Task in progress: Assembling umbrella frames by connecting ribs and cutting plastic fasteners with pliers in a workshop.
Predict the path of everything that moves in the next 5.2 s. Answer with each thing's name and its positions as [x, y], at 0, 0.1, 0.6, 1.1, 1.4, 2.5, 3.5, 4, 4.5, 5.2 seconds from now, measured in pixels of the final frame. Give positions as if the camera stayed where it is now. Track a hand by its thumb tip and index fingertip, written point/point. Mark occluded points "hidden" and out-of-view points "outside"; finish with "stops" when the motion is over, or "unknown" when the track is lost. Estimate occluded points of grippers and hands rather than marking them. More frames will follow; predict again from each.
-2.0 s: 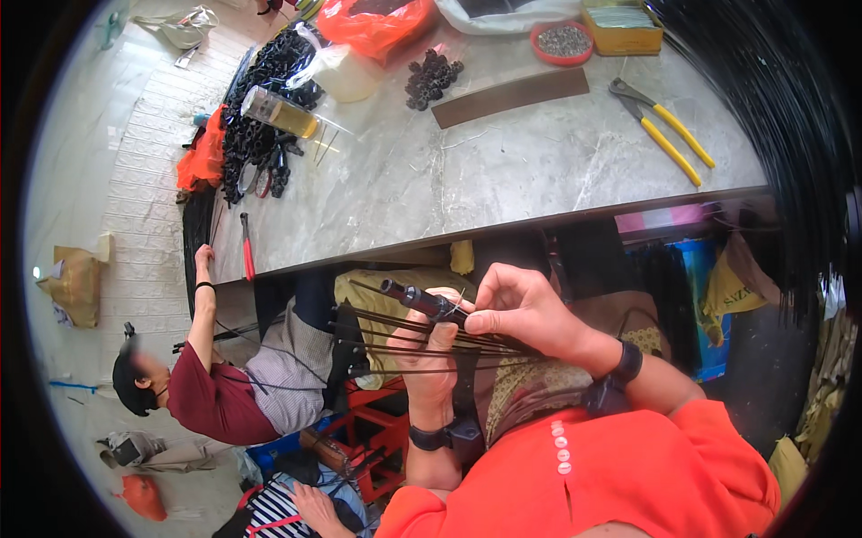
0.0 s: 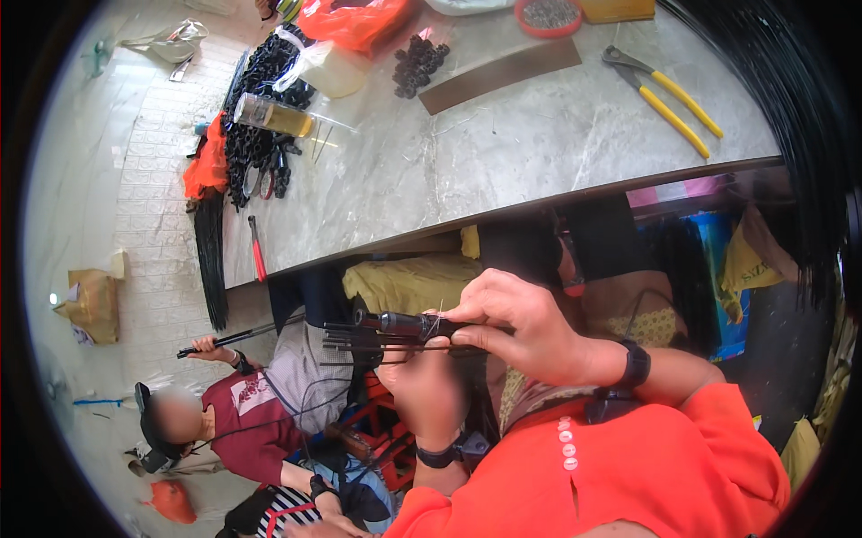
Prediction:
black umbrella rib assembly with hub: [420, 336] [419, 340] [410, 346] [410, 347] [415, 339] [474, 294] stops
left hand: [443, 339]/[416, 318] [442, 342]/[415, 321] [434, 343]/[415, 330] [432, 346]/[417, 328] [439, 335]/[427, 317] [504, 297]/[496, 277] [500, 303]/[495, 280] [499, 296]/[488, 277] [504, 300]/[499, 284] [498, 289]/[496, 273]
right hand: [463, 334]/[457, 312] [461, 337]/[454, 317] [452, 344]/[449, 333] [453, 343]/[447, 329] [461, 339]/[459, 328] [521, 306]/[516, 262] [531, 280]/[526, 270] [524, 287]/[531, 294] [532, 283]/[535, 285] [642, 112]/[671, 89]

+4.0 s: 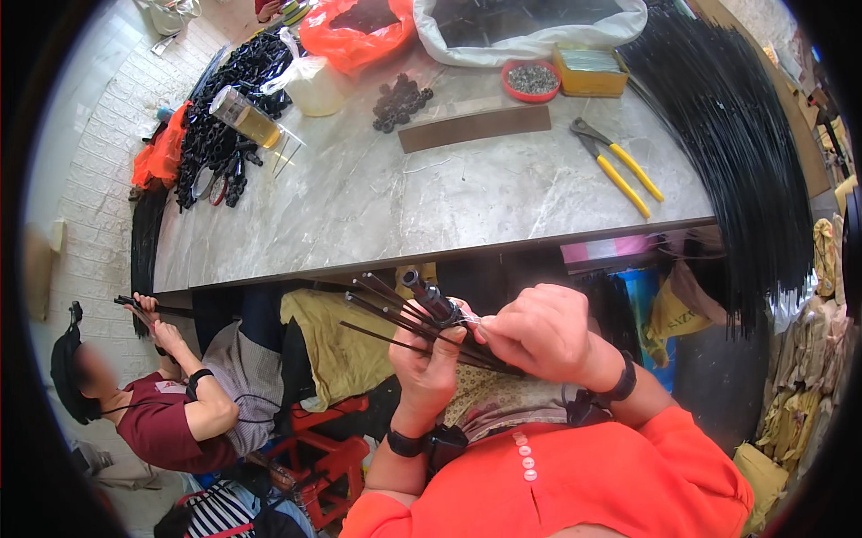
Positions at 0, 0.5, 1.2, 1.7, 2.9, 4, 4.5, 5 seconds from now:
black umbrella rib assembly with hub: [436, 323] [440, 324] [438, 320] [441, 323] [449, 325] [441, 319] [444, 320] [462, 332]
yellow-handled cutting pliers: [614, 161] [614, 161] [606, 157] [586, 273] [541, 327] [523, 314] [538, 322] [562, 344]
left hand: [463, 325]/[453, 308] [469, 329]/[462, 315] [461, 320]/[459, 305] [462, 324]/[459, 308] [474, 333]/[468, 308] [465, 326]/[454, 303] [472, 327]/[454, 306] [492, 339]/[473, 314]
right hand: [488, 318]/[498, 323] [500, 312]/[501, 315] [596, 177]/[625, 160] [582, 299]/[569, 291] [541, 348]/[524, 322] [545, 342]/[546, 293] [552, 347]/[556, 318] [558, 392]/[571, 361]

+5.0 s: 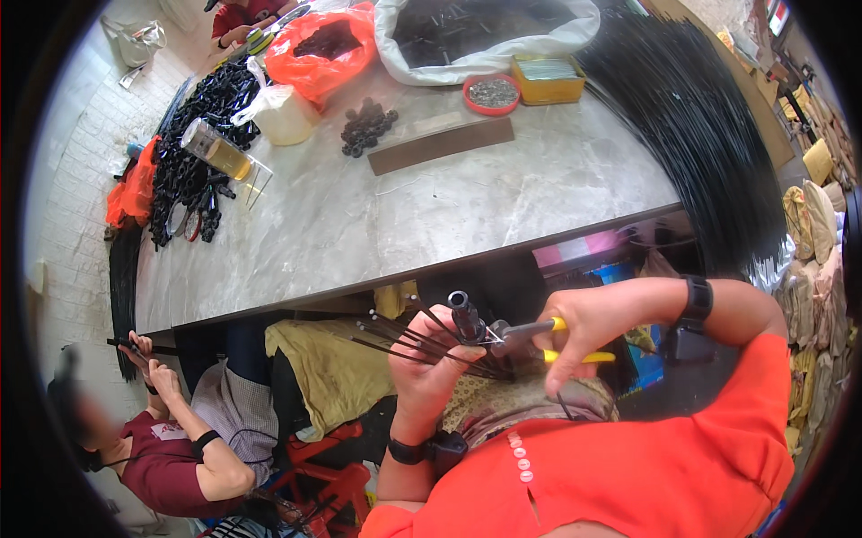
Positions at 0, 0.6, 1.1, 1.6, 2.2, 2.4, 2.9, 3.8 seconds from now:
black umbrella rib assembly with hub: [450, 343] [460, 330] [447, 320] [452, 317] [455, 311] [460, 308] [458, 293] [461, 298]
yellow-handled cutting pliers: [547, 340] [558, 336] [544, 308] [551, 324] [547, 351] [548, 349] [553, 306] [556, 320]
left hand: [479, 345]/[458, 324] [485, 331]/[469, 312] [474, 324]/[452, 308] [480, 323]/[462, 303] [476, 317]/[466, 292] [479, 313]/[469, 287] [483, 299]/[466, 284] [487, 304]/[472, 292]
right hand: [551, 386]/[558, 357] [567, 380]/[580, 346] [562, 322]/[554, 269] [575, 350]/[553, 317] [564, 391]/[536, 381] [559, 401]/[538, 382] [570, 328]/[562, 276] [566, 354]/[560, 338]

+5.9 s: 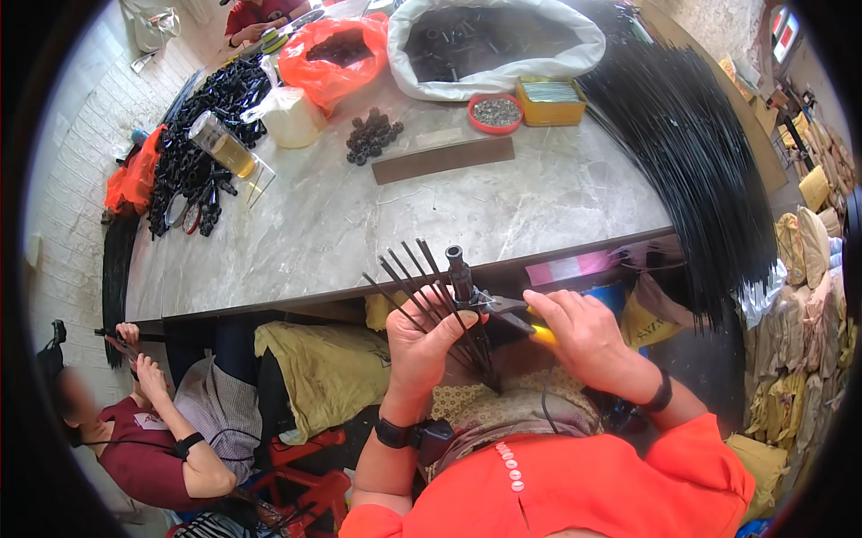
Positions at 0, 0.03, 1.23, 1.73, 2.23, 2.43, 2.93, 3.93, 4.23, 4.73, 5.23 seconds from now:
black umbrella rib assembly with hub: hidden hidden [413, 324] [405, 332] [408, 323] [412, 322] [419, 321] [378, 324] [379, 323] [377, 317] [368, 317]
yellow-handled cutting pliers: [533, 320] [533, 320] [541, 210] [549, 192] [510, 323] [510, 319] [509, 310] [459, 341] [456, 343] [451, 347] [436, 345]
right hand: [540, 337]/[534, 291] [540, 337]/[534, 292] [536, 224]/[557, 209] [548, 208]/[565, 187] [528, 341]/[535, 339] [532, 337]/[544, 335] [535, 329]/[551, 322] [467, 363]/[466, 345] [464, 366]/[463, 346] [453, 367]/[463, 351] [441, 359]/[452, 347]

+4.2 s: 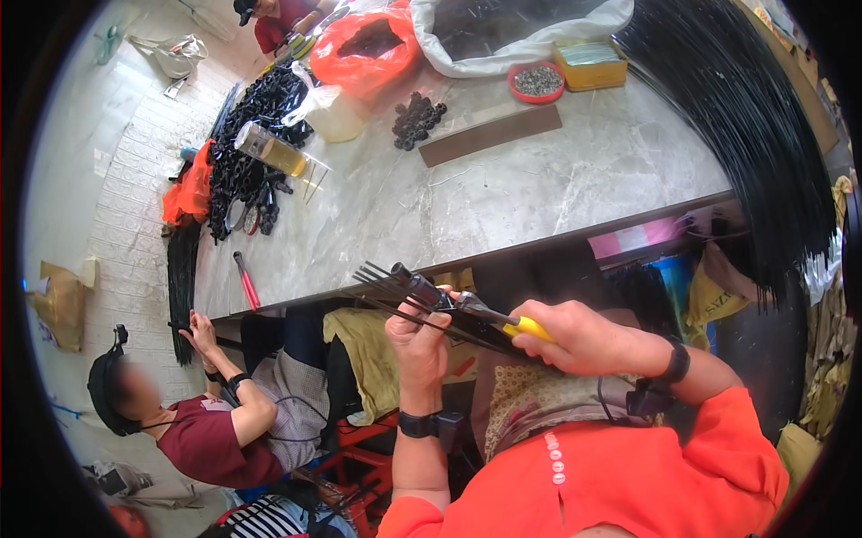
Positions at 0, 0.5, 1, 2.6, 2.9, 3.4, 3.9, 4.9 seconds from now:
black umbrella rib assembly with hub: [434, 305] [432, 299] [425, 299] [423, 315] [421, 313] [432, 319] [446, 323] [443, 330]
yellow-handled cutting pliers: [512, 323] [507, 327] [493, 324] [503, 337] [502, 336] [543, 292] [495, 302] [496, 296]
left hand: [447, 315]/[437, 291] [448, 303]/[440, 285] [437, 300]/[433, 285] [449, 320]/[431, 300] [451, 318]/[432, 297] [455, 326]/[433, 297] [467, 330]/[439, 301] [461, 339]/[440, 309]
right hand: [519, 346]/[519, 326] [509, 347]/[519, 331] [497, 339]/[509, 327] [506, 363]/[514, 344] [510, 357]/[516, 338] [525, 322]/[518, 297] [482, 336]/[485, 300] [479, 339]/[486, 306]

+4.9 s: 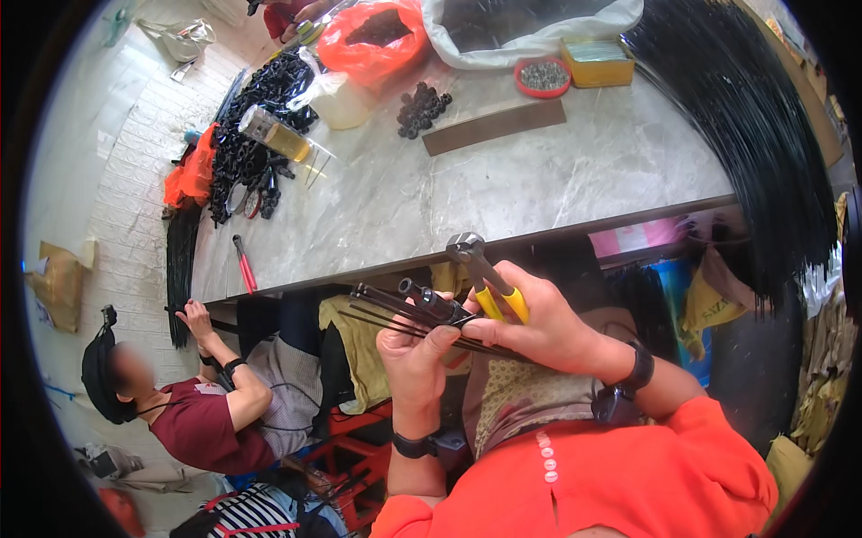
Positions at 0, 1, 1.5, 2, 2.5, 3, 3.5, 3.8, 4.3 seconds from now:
black umbrella rib assembly with hub: [438, 319] [422, 329] [417, 333] [416, 331] [416, 335] [416, 331] [451, 326] [455, 328] [467, 330]
yellow-handled cutting pliers: [493, 286] [492, 291] [498, 299] [509, 293] [503, 304] [501, 337] [548, 300] [554, 319] [565, 334]
left hand: [455, 328]/[436, 297] [445, 328]/[426, 306] [438, 337]/[423, 311] [438, 338]/[423, 310] [437, 343]/[426, 313] [438, 338]/[424, 310] [473, 328]/[455, 303] [477, 330]/[456, 303] [492, 328]/[471, 307]
right hand: [474, 329]/[482, 296] [470, 330]/[478, 307] [470, 338]/[469, 309] [473, 330]/[472, 297] [474, 342]/[471, 310] [472, 363]/[472, 324] [519, 345]/[506, 306] [541, 342]/[541, 311] [560, 355]/[566, 328]

